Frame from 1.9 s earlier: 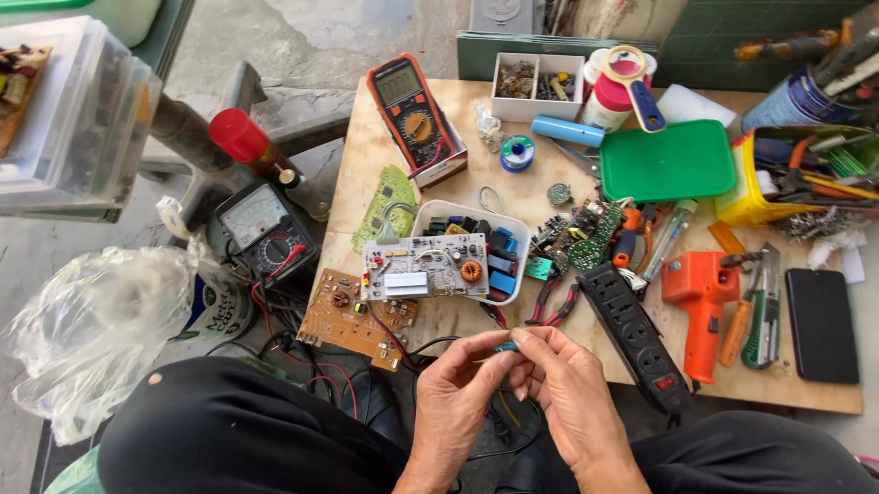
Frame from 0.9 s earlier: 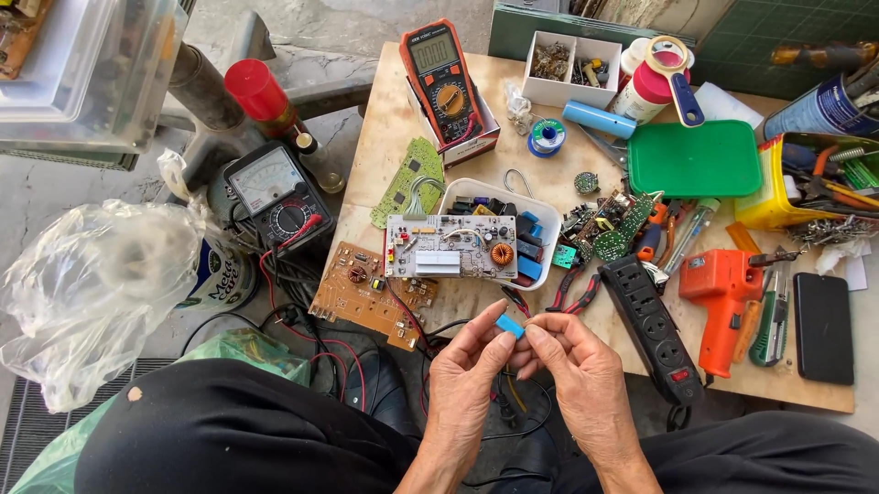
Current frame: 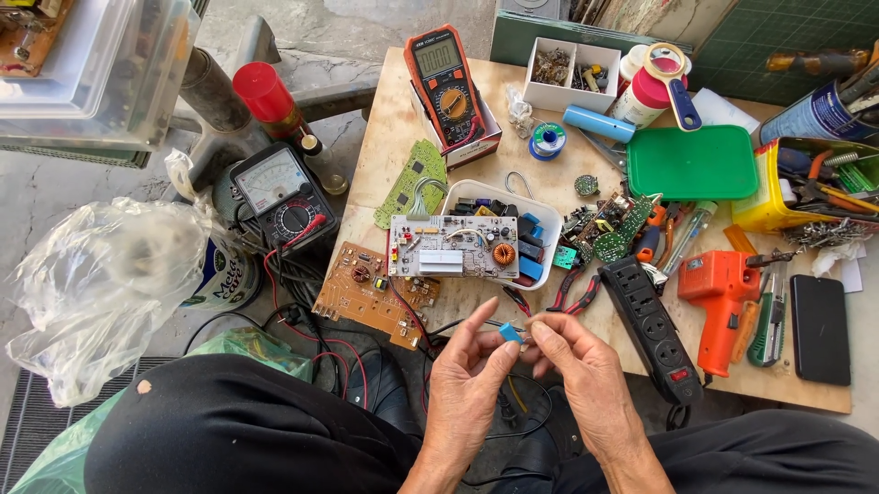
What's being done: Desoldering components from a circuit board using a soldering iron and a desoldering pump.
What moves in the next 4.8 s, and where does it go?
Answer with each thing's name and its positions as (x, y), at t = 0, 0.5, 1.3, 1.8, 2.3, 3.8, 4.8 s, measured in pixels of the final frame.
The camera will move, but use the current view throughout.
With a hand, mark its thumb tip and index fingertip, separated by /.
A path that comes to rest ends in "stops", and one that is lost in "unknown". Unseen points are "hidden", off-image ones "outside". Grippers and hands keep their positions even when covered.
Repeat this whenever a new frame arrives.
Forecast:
left hand: (514, 346)/(497, 301) (522, 349)/(521, 336) (499, 333)/(506, 312) (493, 334)/(504, 313) (492, 335)/(505, 318) (491, 334)/(504, 316) (507, 340)/(508, 336)
right hand: (537, 329)/(524, 326) (535, 330)/(528, 329) (517, 347)/(512, 342) (528, 339)/(524, 322) (525, 340)/(515, 324) (520, 344)/(511, 326) (525, 344)/(528, 307)

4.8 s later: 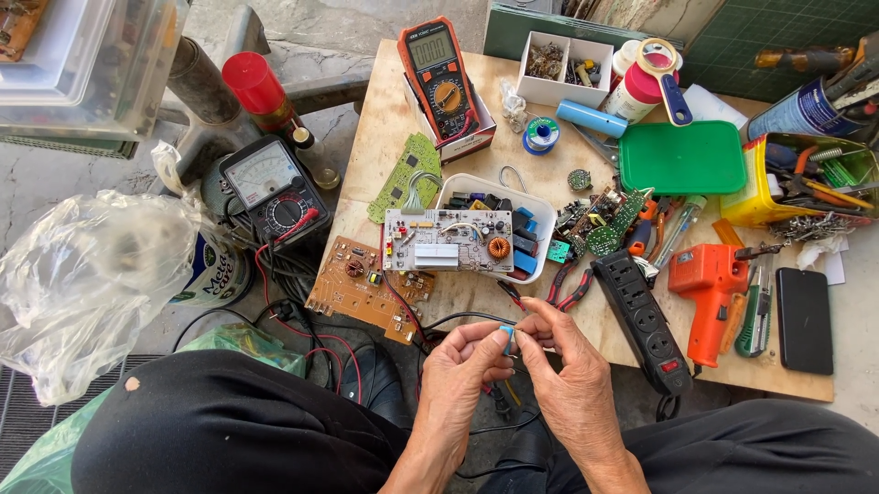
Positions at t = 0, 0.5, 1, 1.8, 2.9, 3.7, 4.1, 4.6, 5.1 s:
small blue capacitor: (507, 335) (489, 333) (485, 327) (488, 322) (496, 327) (488, 321) (493, 323) (499, 327) (493, 331)
red-handled needle-nose pliers: (566, 291) (566, 291) (531, 340) (533, 394) (521, 361) (544, 366) (525, 370) (532, 374) (538, 376)
left hand: (502, 335)/(503, 330) (480, 325)/(481, 320) (480, 325)/(478, 308) (487, 326)/(484, 312) (499, 340)/(500, 322) (487, 328)/(493, 310) (494, 331)/(496, 313) (500, 336)/(502, 318) (491, 330)/(494, 321)
right hand: (520, 338)/(524, 301) (581, 324)/(576, 345) (555, 321)/(542, 306) (527, 386)/(516, 371) (531, 384)/(535, 338) (545, 380)/(547, 357) (532, 387)/(528, 345) (533, 390)/(531, 356) (536, 389)/(531, 383)

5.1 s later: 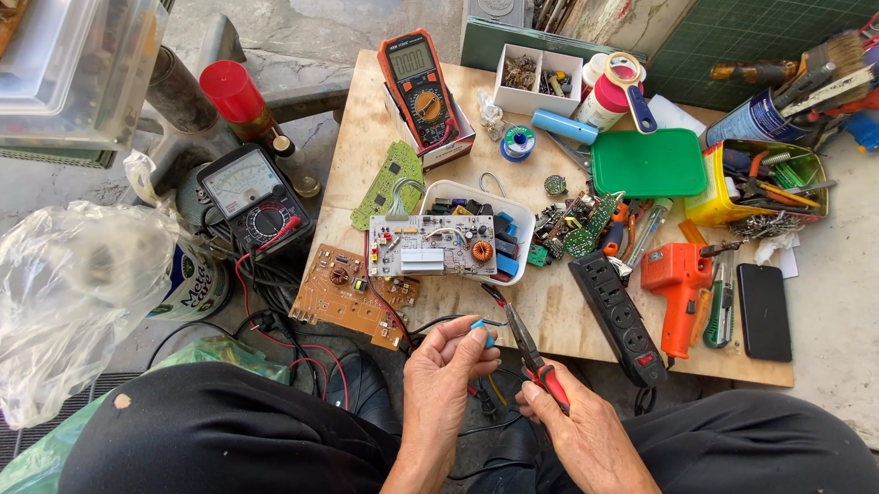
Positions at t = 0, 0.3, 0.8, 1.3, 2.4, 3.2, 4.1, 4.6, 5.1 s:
red-handled needle-nose pliers: (537, 365) (528, 375) (536, 375) (541, 378) (538, 377) (533, 377) (536, 373) (531, 373) (547, 330)
right hand: (525, 387)/(519, 381) (519, 399)/(510, 366) (527, 397)/(524, 356) (534, 398)/(535, 357) (531, 399)/(529, 355) (525, 398)/(529, 362) (530, 395)/(528, 356) (521, 391)/(511, 372) (538, 334)/(532, 337)

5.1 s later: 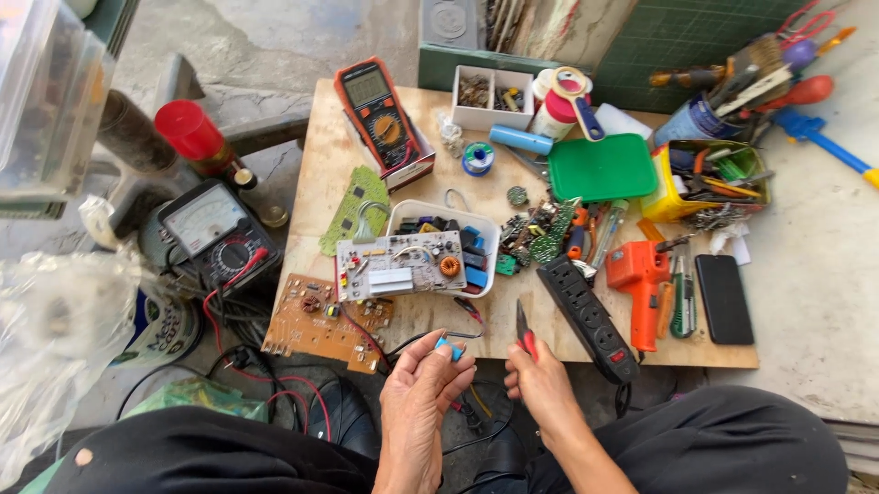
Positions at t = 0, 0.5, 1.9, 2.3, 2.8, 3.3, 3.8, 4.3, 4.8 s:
small blue capacitor: (448, 349) (446, 346) (362, 57) (396, 92) (402, 99) (406, 101) (404, 100) (402, 102) (415, 83)
red-handled needle-nose pliers: (526, 338) (514, 315) stops
orange soldering gun: (639, 277) (639, 277) (571, 21) (521, 56) (522, 59) (511, 69) (515, 76) (515, 75) (599, 0)
left hand: (445, 343)/(444, 333) (443, 347)/(438, 332) (358, 53)/(366, 35) (393, 91)/(397, 79) (398, 96)/(401, 85) (403, 97)/(408, 86) (401, 96)/(400, 84) (398, 96)/(394, 88) (415, 81)/(413, 81)
right hand: (512, 344)/(508, 347) (725, 285)/(725, 273) (533, 75)/(533, 83) (498, 92)/(500, 104) (502, 94)/(506, 107) (491, 103)/(495, 116) (491, 110)/(493, 122) (491, 109)/(491, 121) (546, 48)/(542, 71)

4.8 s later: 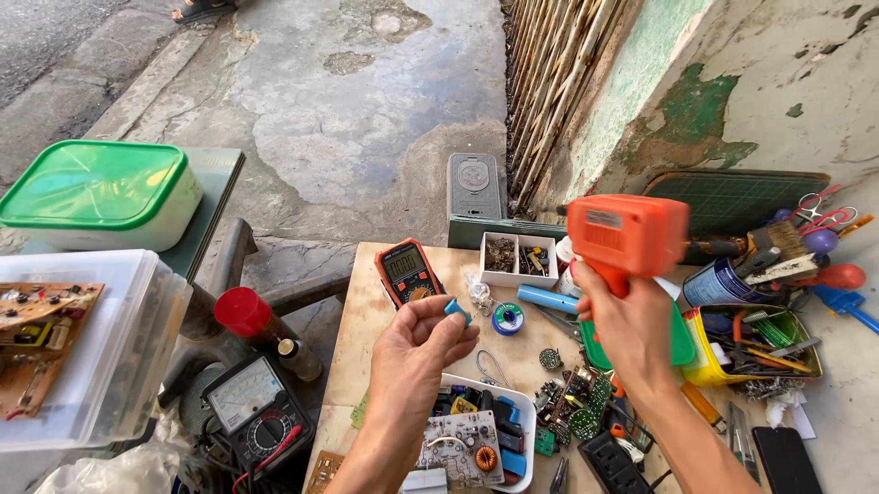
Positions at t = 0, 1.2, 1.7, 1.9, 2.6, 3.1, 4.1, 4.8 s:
small blue capacitor: (457, 312) (484, 303) (482, 301) stops
orange soldering gun: (625, 242) (628, 357) stops
left hand: (457, 315)/(455, 305) (490, 307)/(477, 300) (486, 304)/(475, 297) (487, 303)/(475, 299) (489, 305)/(478, 299) (483, 301)/(472, 294) stops
right hand: (578, 269)/(574, 281) (574, 386)/(576, 354) (571, 385)/(572, 371) stops

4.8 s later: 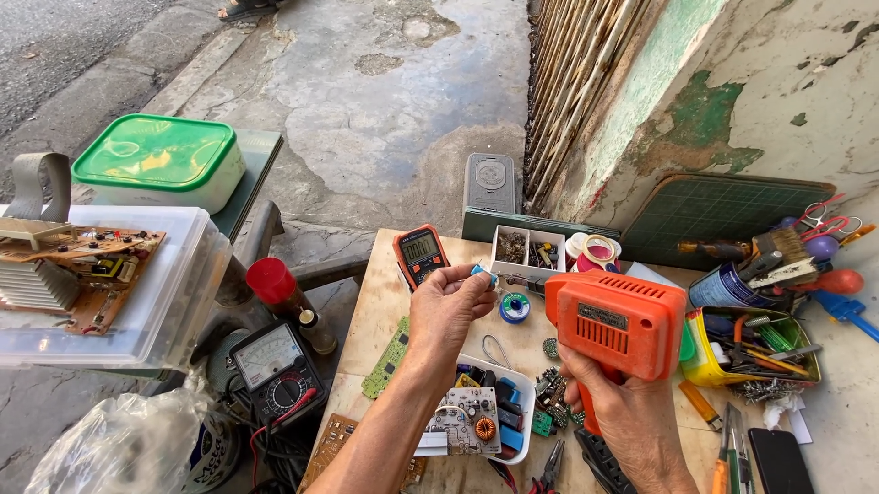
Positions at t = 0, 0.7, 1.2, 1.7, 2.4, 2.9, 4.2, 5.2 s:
left hand: (487, 273)/(476, 269) (486, 273)/(474, 267) (488, 275)/(478, 270) (496, 278)/(482, 270) (496, 285)/(490, 282) (494, 283)/(486, 280) (487, 289)/(486, 284) (487, 294)/(487, 288)

